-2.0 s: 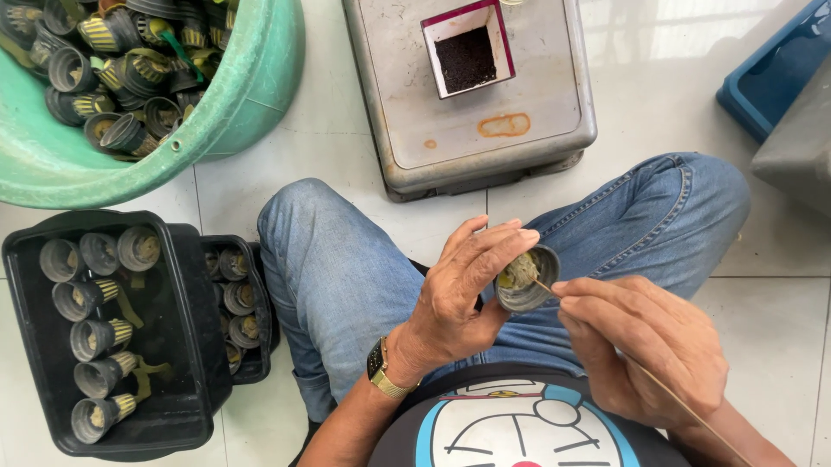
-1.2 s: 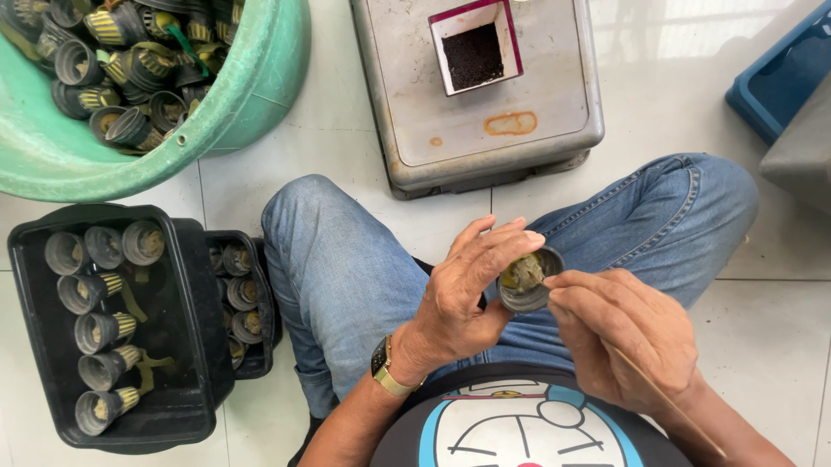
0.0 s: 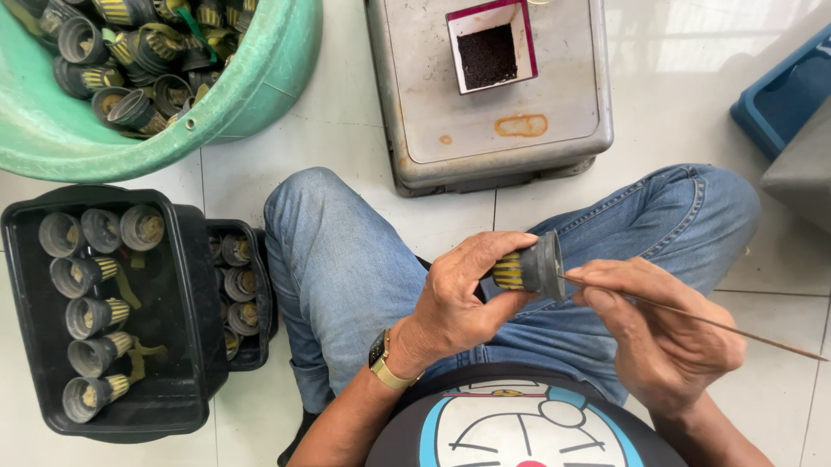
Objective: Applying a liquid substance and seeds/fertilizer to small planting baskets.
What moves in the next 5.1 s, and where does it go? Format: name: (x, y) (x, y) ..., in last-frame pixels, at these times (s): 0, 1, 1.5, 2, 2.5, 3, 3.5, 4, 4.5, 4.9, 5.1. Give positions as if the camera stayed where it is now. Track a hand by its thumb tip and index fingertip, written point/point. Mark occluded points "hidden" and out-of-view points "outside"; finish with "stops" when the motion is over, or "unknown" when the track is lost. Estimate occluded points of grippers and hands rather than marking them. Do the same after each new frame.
gray net pot with olive wick: (532, 267) (542, 273) (546, 267) (543, 263) (529, 254) (545, 252) (544, 242) (546, 243) (547, 240) (536, 232) (539, 236)
thin wooden skewer: (695, 318) (691, 265) (704, 280) (677, 284) (660, 295) (673, 253) (715, 264) (692, 268) (700, 272) (712, 267) (699, 268)
left hand: (534, 296)/(532, 239) (527, 250)/(560, 235) (532, 245)/(547, 264) (534, 253)/(539, 251) (537, 255)/(514, 228) (534, 246)/(532, 213) (536, 245)/(543, 216) (546, 254)/(539, 211) (537, 250)/(540, 192) (537, 245)/(528, 199) (540, 251)/(530, 197)
right hand: (604, 283)/(606, 264) (622, 267)/(616, 252) (685, 270)/(678, 254) (603, 279)/(598, 267) (591, 280)/(596, 267) (614, 266)/(604, 259) (653, 261)/(642, 253) (618, 268)/(614, 259) (627, 260)/(626, 250) (630, 254)/(629, 244) (625, 254)/(623, 244)

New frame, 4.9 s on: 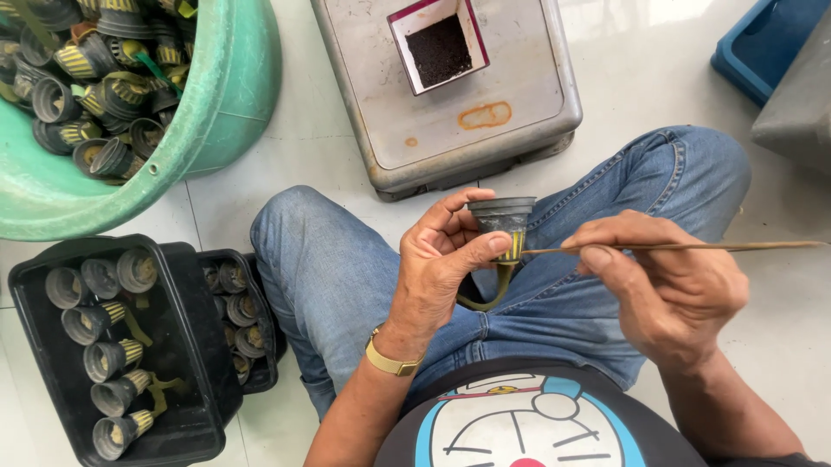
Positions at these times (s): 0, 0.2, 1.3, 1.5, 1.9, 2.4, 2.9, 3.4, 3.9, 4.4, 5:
gray net pot with olive wick: (501, 227) (505, 231) (512, 235) (509, 234) (507, 234) (501, 233) (505, 238) (510, 254) (528, 259) stops
thin wooden skewer: (671, 246) (659, 249) (656, 254) (662, 257) (650, 254) (659, 272) (625, 231) (678, 327) (652, 318) (635, 319) (641, 313)
left hand: (501, 241)/(491, 194) (506, 246)/(493, 192) (499, 240)/(495, 193) (492, 241)/(492, 193) (496, 244)/(492, 196) (487, 242)/(486, 198) (491, 246)/(488, 201) (500, 281)/(493, 209) (512, 275)/(523, 227) stops
right hand: (589, 242)/(586, 231) (584, 242)/(580, 232) (580, 250)/(577, 240) (584, 249)/(581, 238) (576, 246)/(577, 236) (580, 254)/(587, 244) (566, 246)/(559, 240) (589, 286)/(600, 267) (571, 277)/(577, 263) (558, 277)/(564, 263) (566, 274)/(572, 259)

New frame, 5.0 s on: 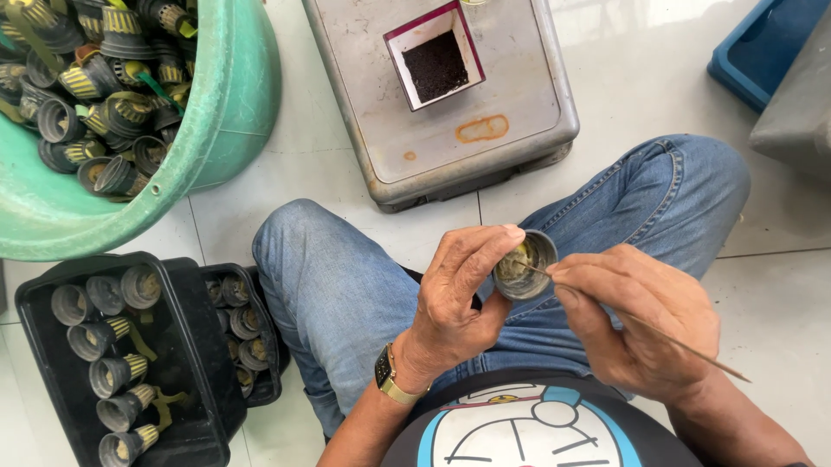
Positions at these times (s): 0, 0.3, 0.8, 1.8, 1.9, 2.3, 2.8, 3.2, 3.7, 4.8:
gray net pot with olive wick: (525, 265) (526, 266) (526, 268) (402, 112) (397, 141) (403, 167) (395, 156) (382, 147) (395, 153) (394, 157)
thin wooden skewer: (636, 320) (623, 321) (631, 312) outside outside outside outside outside (464, 43) (462, 64)
left hand: (506, 277)/(519, 235) (512, 276)/(523, 236) (509, 279)/(523, 238) (393, 146)/(395, 83) (380, 166)/(397, 110) (377, 186)/(400, 142) (378, 176)/(394, 133) (369, 168)/(376, 119) (371, 169)/(388, 125) (367, 169)/(387, 132)
right hand: (561, 282)/(567, 267) (551, 280)/(556, 269) (554, 277)/(560, 263) outside outside outside outside outside (447, 58)/(444, 39) (452, 82)/(448, 70)

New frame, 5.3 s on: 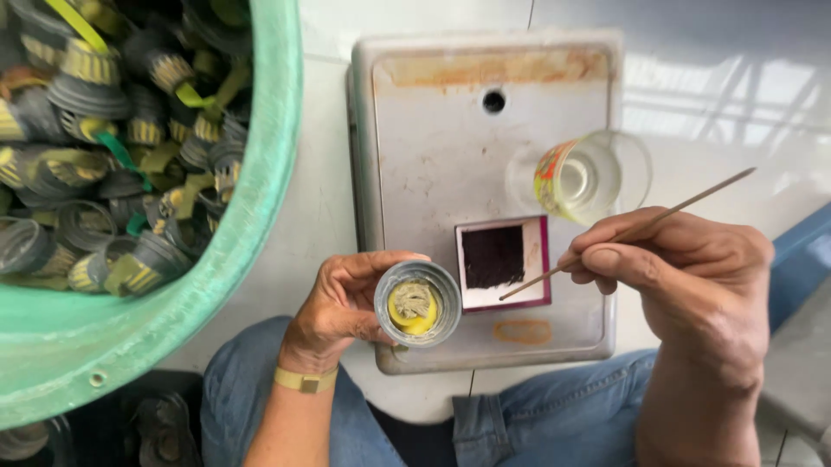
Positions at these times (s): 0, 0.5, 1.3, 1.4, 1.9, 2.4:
gray net pot with olive wick: (417, 304) (524, 365) outside outside outside outside
thin wooden skewer: (627, 233) (786, 300) outside outside outside outside
left hand: (392, 337)/(414, 260) (490, 429)/(524, 298) outside outside outside outside
right hand: (604, 247)/(591, 235) (815, 307)/(779, 301) outside outside outside outside

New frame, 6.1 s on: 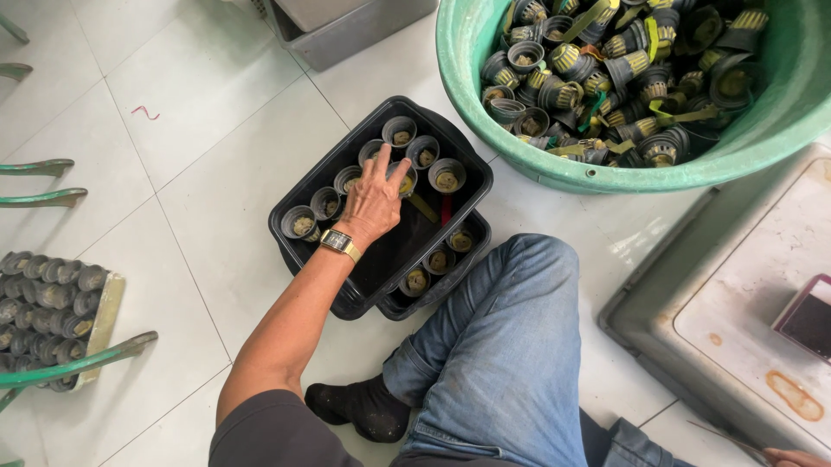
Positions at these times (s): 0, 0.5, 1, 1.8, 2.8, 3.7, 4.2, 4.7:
gray net pot with olive wick: (404, 180) (402, 176) (386, 186) stops
thin wooden skewer: hidden hidden (736, 440) (575, 377) outside (815, 410) (829, 420) (658, 377)
left hand: (392, 198)/(405, 158) (393, 193)/(394, 172) (389, 180)/(394, 166) (628, 98)/(619, 107) (768, 307)/(756, 315) (758, 314)/(752, 317) (748, 286)/(739, 275) (559, 95)/(564, 54)

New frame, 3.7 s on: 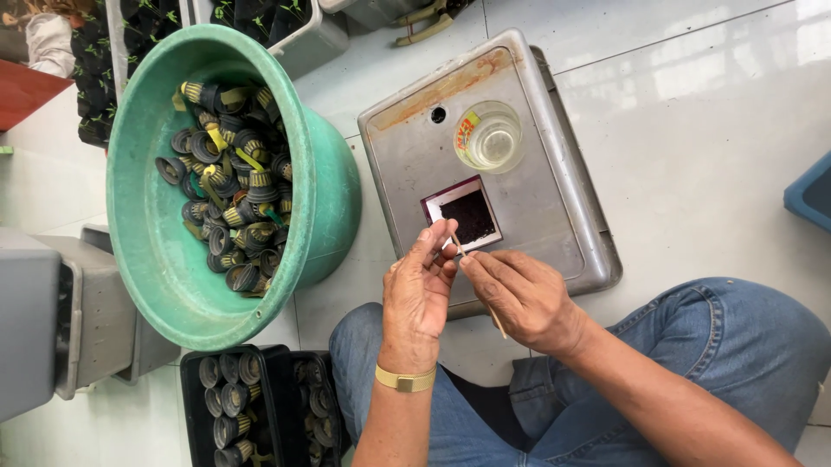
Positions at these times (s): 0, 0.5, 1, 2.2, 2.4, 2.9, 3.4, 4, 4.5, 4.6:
thin wooden skewer: (478, 284) (477, 292) (503, 286) outside outside outside outside outside outside outside
gray net pot with bright lime wick: (261, 187) (261, 187) (261, 187) (304, 402) (329, 439) (393, 463) (427, 389) (457, 411) (463, 424) (452, 423)
left hand: (426, 233)/(442, 224) (374, 247)/(378, 235) (259, 198)/(228, 180) (340, 423)/(297, 435) outside outside/(360, 443) (383, 364)/(416, 349) (423, 416)/(436, 355) (424, 456)/(427, 367) (417, 461)/(418, 372)
right hand: (474, 279)/(463, 257) (475, 275)/(464, 264) (508, 292)/(513, 286) outside outside outside outside outside outside outside

